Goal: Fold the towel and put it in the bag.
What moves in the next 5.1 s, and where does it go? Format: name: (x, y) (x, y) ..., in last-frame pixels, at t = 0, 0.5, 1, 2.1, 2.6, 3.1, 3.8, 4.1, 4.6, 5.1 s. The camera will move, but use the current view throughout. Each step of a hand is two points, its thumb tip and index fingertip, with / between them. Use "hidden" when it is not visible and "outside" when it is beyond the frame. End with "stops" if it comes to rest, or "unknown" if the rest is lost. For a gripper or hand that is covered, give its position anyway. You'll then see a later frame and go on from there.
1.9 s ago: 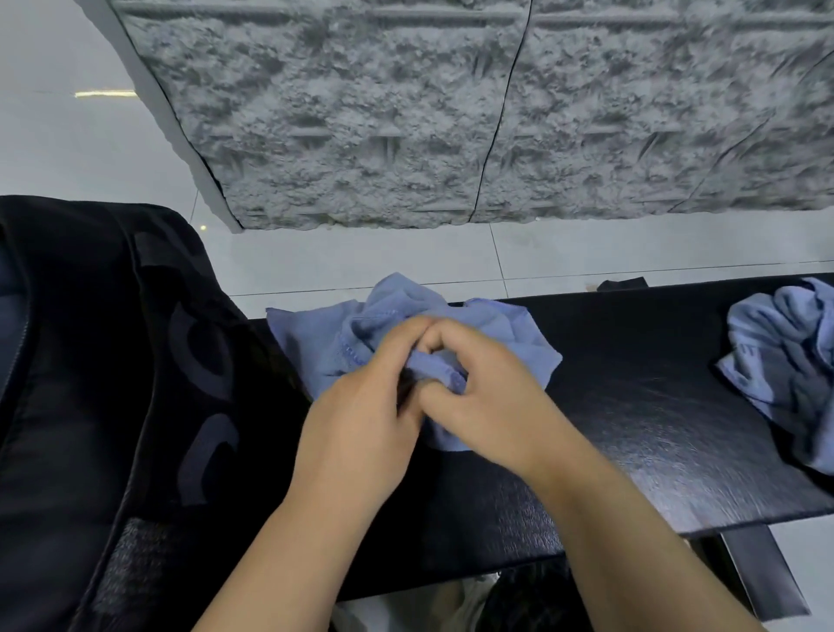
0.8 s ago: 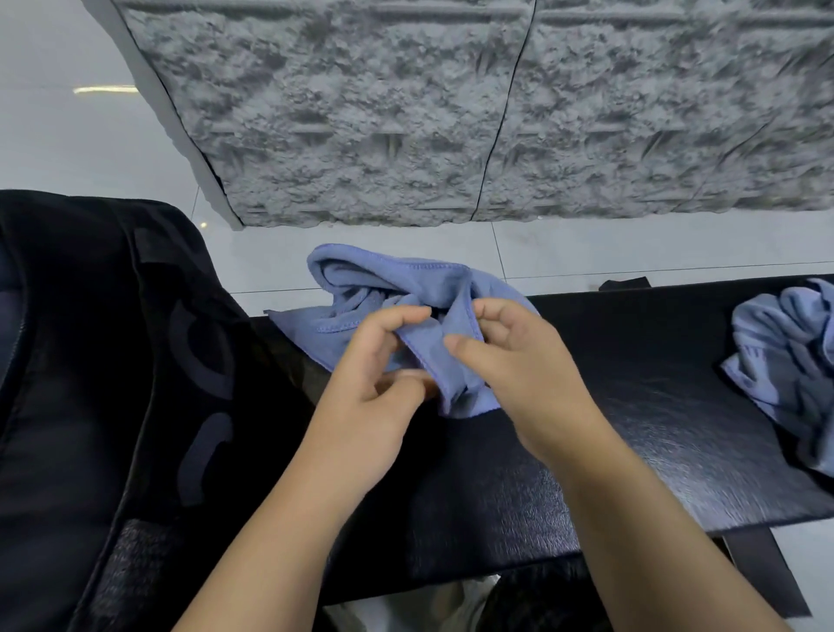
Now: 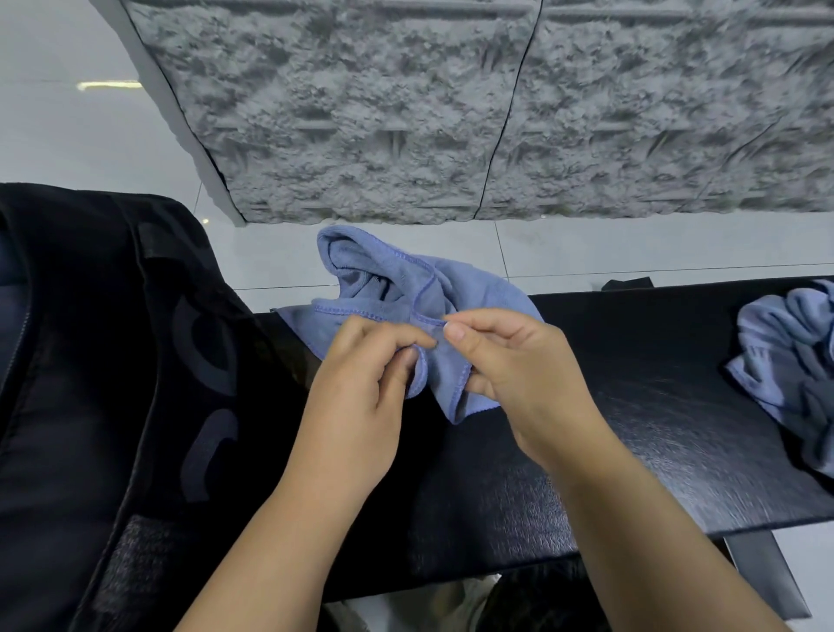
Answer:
blue towel: (417, 302) (422, 302) (422, 301) outside hidden hidden hidden hidden hidden hidden
left hand: (410, 348)/(442, 342) (416, 340)/(427, 340) (413, 333)/(413, 340) (387, 510)/(423, 536) unknown
right hand: (441, 325)/(437, 325) (427, 347)/(415, 329) (422, 359)/(387, 324) unknown

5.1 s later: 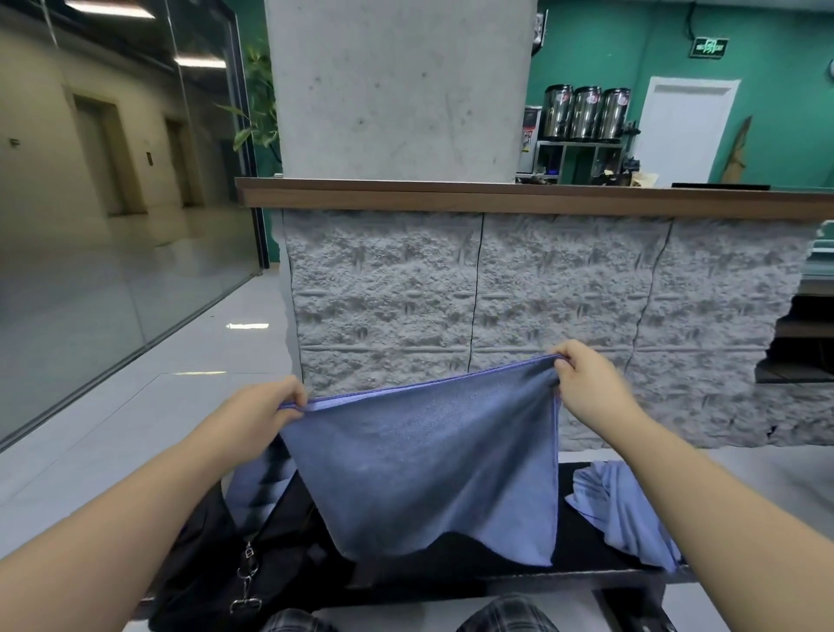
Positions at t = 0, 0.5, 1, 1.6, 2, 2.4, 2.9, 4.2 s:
blue towel: (433, 463) (430, 449) (412, 449) (429, 536) (434, 525) (412, 538) (408, 525) (410, 511)
left hand: (296, 410)/(300, 410) (286, 349)/(292, 357) (274, 356)/(287, 350) (352, 401)/(366, 400) (421, 431)/(440, 431) (427, 419)/(413, 419) (421, 412)/(413, 407) (374, 451)/(377, 443)
right hand: (560, 358)/(545, 360) (580, 360)/(568, 358) (558, 363)/(557, 369) (483, 401)/(485, 408) (424, 415)/(414, 418) (427, 419)/(407, 417) (418, 412)/(412, 407) (474, 434)/(469, 444)

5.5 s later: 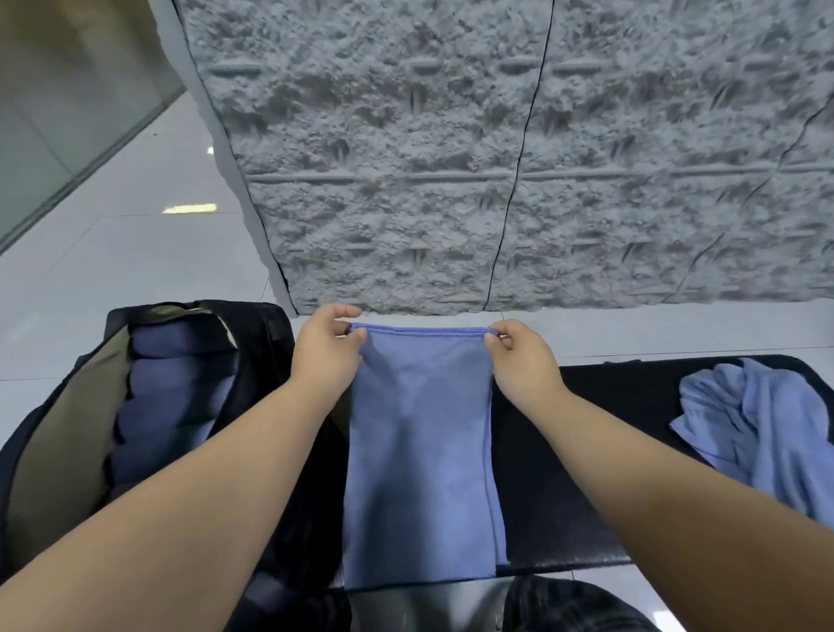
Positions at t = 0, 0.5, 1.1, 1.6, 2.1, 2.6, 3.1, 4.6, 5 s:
left hand: (359, 326)/(358, 311) (409, 488)/(399, 442) (384, 528)/(391, 474) (353, 545)/(383, 480) (347, 551)/(369, 524) outside/(360, 568) (351, 560)/(367, 558) (368, 581)/(390, 540) (370, 573)/(392, 553)
right hand: (491, 329)/(484, 333) (464, 460)/(472, 436) (482, 499)/(483, 497) (494, 494)/(494, 504) (452, 530)/(442, 514) (466, 568)/(460, 544) (476, 560)/(471, 551) (482, 528)/(471, 528) (478, 512)/(484, 510)

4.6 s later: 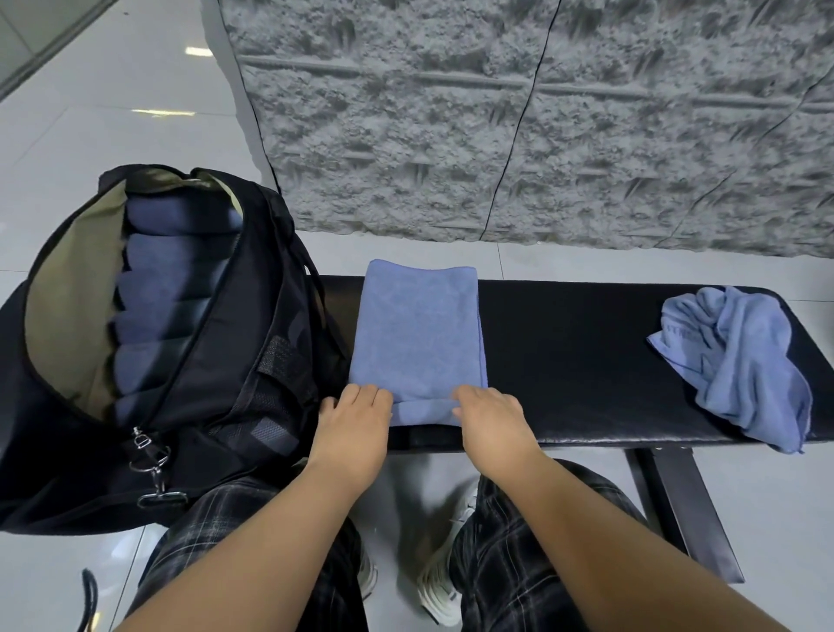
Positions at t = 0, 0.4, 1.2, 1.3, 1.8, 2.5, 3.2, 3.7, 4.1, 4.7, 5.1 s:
blue towel: (420, 344) (422, 350) (423, 345) (421, 349) (423, 363) (422, 373) (425, 363) (424, 354) (424, 350) (424, 340) (422, 335)
left hand: (362, 445)/(383, 413) (364, 438)/(385, 420) (372, 447)/(399, 415) (386, 423)/(406, 400) (408, 454)/(411, 426) (418, 409)/(418, 403) (407, 425)/(415, 399) (416, 404)/(410, 370) (396, 384)/(408, 361) (403, 346)/(405, 332) (399, 359)/(400, 333)
right hand: (468, 409)/(458, 407) (466, 394)/(470, 394) (439, 411)/(442, 382) (442, 407)/(442, 390) (449, 405)/(462, 430) (434, 428)/(435, 414) (448, 412)/(444, 405) (444, 375)/(433, 356) (450, 378)/(443, 360) (453, 391)/(438, 354) (451, 350)/(434, 311)

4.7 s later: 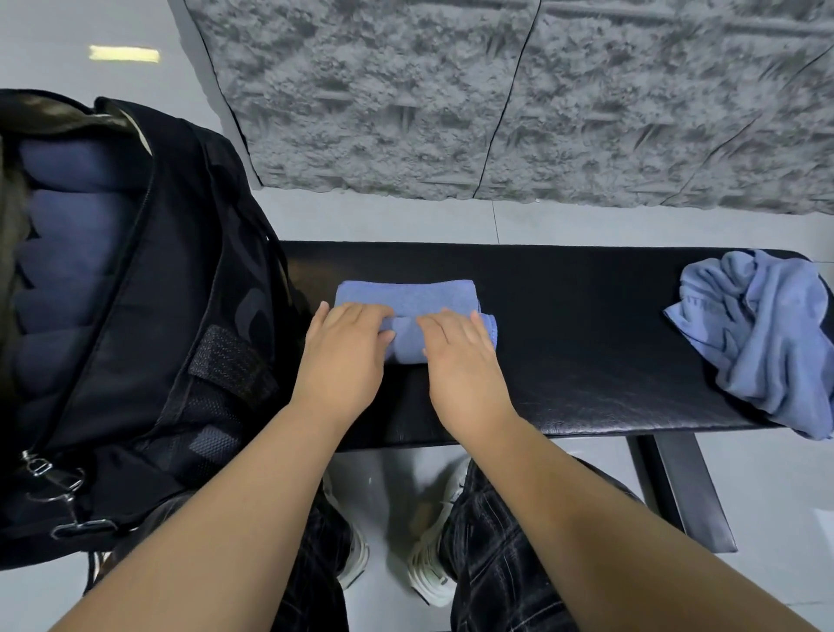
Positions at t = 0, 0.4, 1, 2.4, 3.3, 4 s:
blue towel: (409, 319) (407, 313) (406, 295) (218, 218) (118, 208) (163, 202)
left hand: (383, 327)/(387, 309) (380, 341)/(380, 311) (370, 291)/(320, 257) (139, 211)/(168, 191) outside outside
right hand: (443, 378)/(426, 335) (441, 330)/(420, 284) (413, 314)/(407, 263) (165, 264)/(186, 180) (155, 228)/(101, 165) (135, 201)/(105, 164)

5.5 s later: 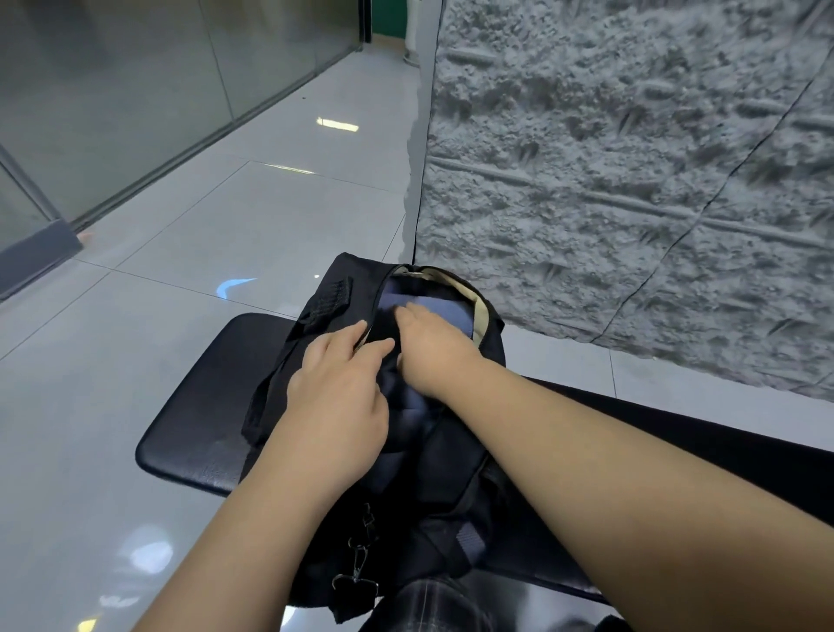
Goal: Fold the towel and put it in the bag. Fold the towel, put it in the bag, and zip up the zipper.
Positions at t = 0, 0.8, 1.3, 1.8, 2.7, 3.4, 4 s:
blue towel: (437, 313) (398, 317) stops
blue towel: outside outside outside outside outside outside (753, 570)
left hand: (366, 373)/(387, 318) (591, 467)/(564, 397) (684, 586)/(649, 501) (675, 609)/(655, 532) (586, 560)/(639, 506) (631, 553)/(617, 565) (538, 460)/(544, 466)
right hand: (406, 349)/(399, 310) (612, 421)/(617, 344) (828, 559)/outside outside (615, 564)/(638, 585) (636, 547)/(623, 535) (760, 535)/(769, 532)

